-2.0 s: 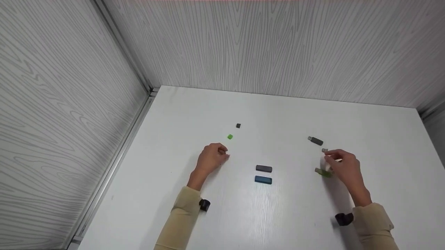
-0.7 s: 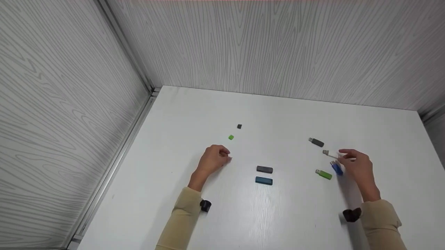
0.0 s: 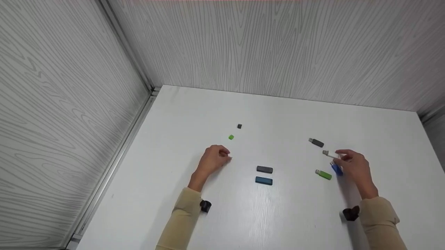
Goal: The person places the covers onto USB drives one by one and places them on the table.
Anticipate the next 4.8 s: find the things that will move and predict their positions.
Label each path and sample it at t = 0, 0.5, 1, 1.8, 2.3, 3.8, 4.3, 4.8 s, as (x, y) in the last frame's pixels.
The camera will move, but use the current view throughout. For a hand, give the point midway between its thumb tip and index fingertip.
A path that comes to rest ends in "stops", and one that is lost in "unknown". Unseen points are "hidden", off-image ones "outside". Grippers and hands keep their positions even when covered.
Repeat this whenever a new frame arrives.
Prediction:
white USB drive: (331, 154) (331, 154) (333, 153) (320, 154) (308, 156) (283, 158) (277, 158) (275, 159)
white USB cap: (230, 155) (230, 155) (230, 155) (233, 155) (239, 154) (250, 156) (255, 157) (258, 157)
left hand: (228, 153) (227, 153) (228, 153) (230, 152) (236, 152) (248, 153) (252, 154) (255, 154)
right hand: (332, 153) (332, 153) (334, 153) (321, 153) (309, 154) (285, 156) (279, 156) (276, 158)

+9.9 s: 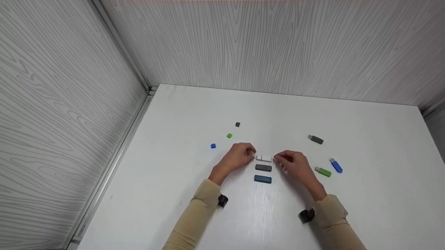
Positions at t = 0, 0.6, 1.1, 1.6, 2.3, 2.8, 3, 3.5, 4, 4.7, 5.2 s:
left hand: (252, 151) (237, 144) (221, 143) (216, 140) (210, 141) (210, 142) (211, 143) (211, 145) (211, 145) (213, 145) (218, 144)
right hand: (272, 154) (279, 154) (285, 156) (290, 157) (310, 157) (326, 159) (330, 160) (338, 161) (337, 164) (337, 167) (333, 162)

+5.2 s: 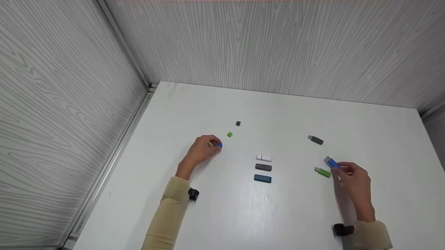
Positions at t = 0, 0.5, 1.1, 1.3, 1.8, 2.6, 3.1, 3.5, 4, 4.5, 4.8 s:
bright blue USB drive: (332, 163) (322, 159) (306, 157) (303, 156) (293, 155) (285, 152) (281, 151) (277, 149) (274, 149) (272, 149) (269, 149)
bright blue USB cap: (220, 145) (227, 147) (235, 148) (236, 148) (241, 149) (249, 149) (253, 148) (256, 148) (258, 148) stops
left hand: (219, 143) (226, 145) (232, 145) (233, 146) (238, 146) (247, 146) (251, 145) (253, 144) (255, 145) stops
right hand: (332, 163) (321, 158) (307, 155) (303, 155) (294, 154) (287, 151) (283, 149) (278, 148) (275, 147) stops

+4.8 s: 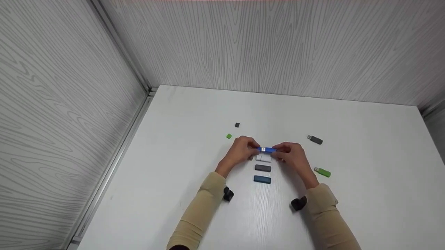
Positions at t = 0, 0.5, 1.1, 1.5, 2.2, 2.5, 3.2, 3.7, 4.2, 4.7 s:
left hand: (256, 146) (257, 146) (258, 145) (258, 145) (256, 146) (256, 146) (251, 143) (236, 136) (228, 132) (227, 132)
right hand: (270, 147) (269, 148) (268, 147) (267, 147) (267, 148) (267, 149) (269, 146) (275, 148) (280, 151) (285, 155)

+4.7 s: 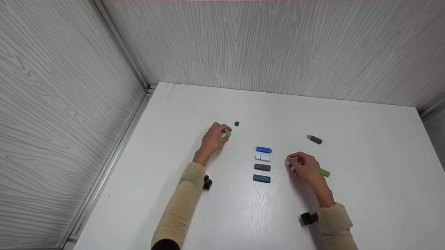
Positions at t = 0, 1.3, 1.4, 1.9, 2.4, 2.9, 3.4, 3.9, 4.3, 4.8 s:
green USB drive: (324, 172) hidden hidden (322, 171) (323, 171) (323, 169) (323, 167) (319, 165) (315, 163) (313, 164)
right hand: (285, 155) (313, 161) (314, 163) (321, 169) (322, 170) (321, 168) (320, 165) (317, 164) (313, 161) (311, 161)

